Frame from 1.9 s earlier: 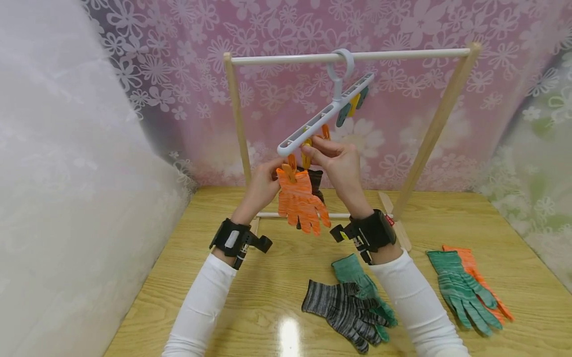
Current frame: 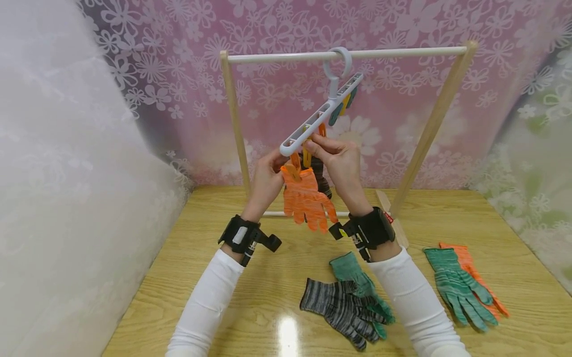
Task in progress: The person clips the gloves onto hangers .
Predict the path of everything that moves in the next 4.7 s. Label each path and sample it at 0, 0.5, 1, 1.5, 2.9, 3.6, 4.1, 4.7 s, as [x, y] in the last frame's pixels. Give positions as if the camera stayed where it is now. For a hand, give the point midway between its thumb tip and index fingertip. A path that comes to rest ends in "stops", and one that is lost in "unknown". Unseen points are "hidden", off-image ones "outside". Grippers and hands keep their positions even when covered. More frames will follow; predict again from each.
left hand: [296, 155] [297, 154] [297, 154] [295, 157] [296, 166] [294, 169] stops
right hand: [312, 139] [312, 142] [310, 145] [313, 147] [327, 144] [335, 132] [324, 131] [323, 129]

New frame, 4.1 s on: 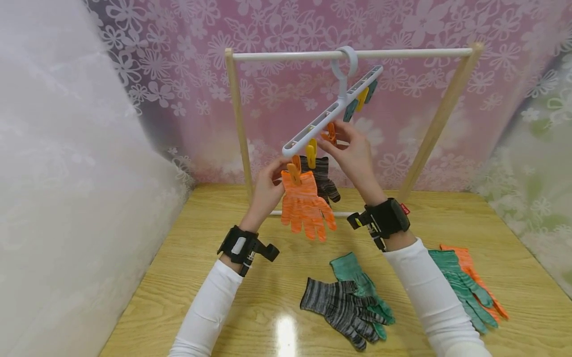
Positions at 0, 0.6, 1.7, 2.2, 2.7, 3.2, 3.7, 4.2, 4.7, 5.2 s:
black and gray striped glove: [343, 308] [343, 308] [343, 308] [343, 308] [343, 308] [344, 308] [341, 307] [324, 301] [314, 300] [300, 293]
orange knit glove: [305, 203] [305, 203] [321, 206] stops
left hand: [298, 169] [297, 170] [289, 182] [302, 219] [315, 263] [334, 298] [327, 301] [313, 291] [306, 292] [298, 284]

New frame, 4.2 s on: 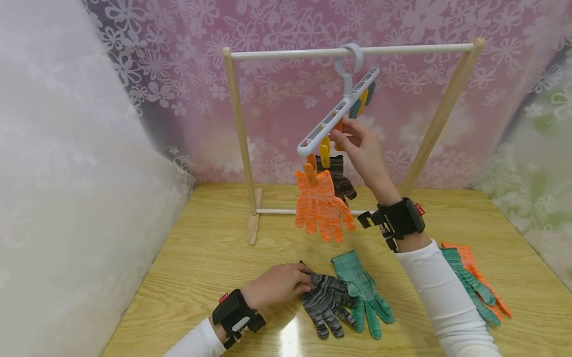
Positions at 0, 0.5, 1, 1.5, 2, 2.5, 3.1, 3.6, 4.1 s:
black and gray striped glove: [325, 299] [315, 298] [301, 291] [294, 281] [288, 274] [287, 266] [286, 261] stops
left hand: [314, 290] [307, 291] [299, 282] [293, 271] [290, 262] [287, 254] [287, 251] [290, 237] [278, 233]

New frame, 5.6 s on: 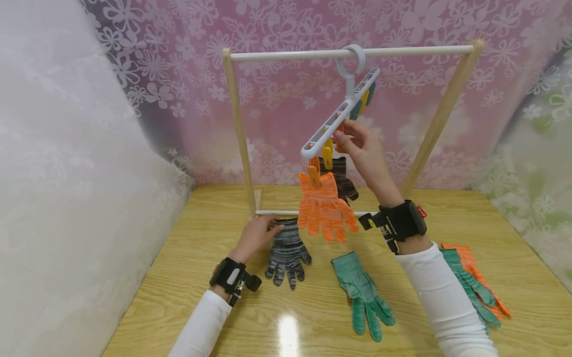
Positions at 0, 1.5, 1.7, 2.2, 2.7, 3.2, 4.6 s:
black and gray striped glove: [287, 250] [285, 217] [285, 216] [287, 208] [290, 202] [290, 198] [319, 175]
left hand: [287, 224] [288, 198] [289, 197] [291, 190] [299, 182] [302, 176] [312, 158]

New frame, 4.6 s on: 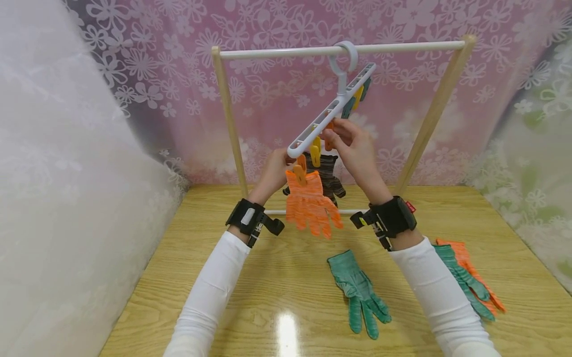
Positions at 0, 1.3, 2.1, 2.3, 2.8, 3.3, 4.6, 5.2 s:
black and gray striped glove: [313, 174] [331, 167] [332, 163] [332, 162] [332, 161] [332, 159] [331, 163] [331, 166]
left hand: [306, 157] [309, 162] [312, 155] [314, 153] [315, 149] [316, 144] [308, 150] [294, 148]
right hand: [329, 126] [332, 123] [334, 122] [334, 122] [335, 122] [335, 123] [333, 128] [333, 140]

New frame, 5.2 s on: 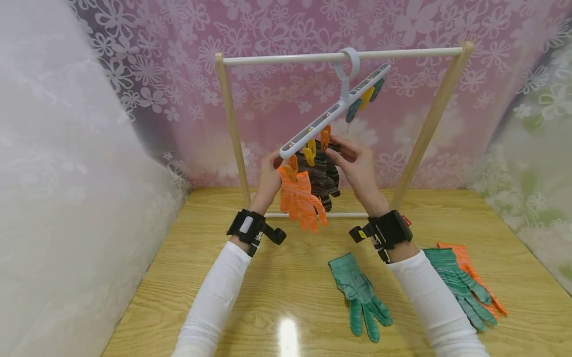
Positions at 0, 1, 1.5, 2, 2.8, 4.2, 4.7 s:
orange knit glove: [299, 198] [285, 165] stops
left hand: [295, 152] [258, 154] [291, 149] [344, 141] [371, 113] [369, 130] [369, 136]
right hand: [333, 144] [324, 159] [315, 162] [316, 173] [327, 186] [354, 192] [355, 207]

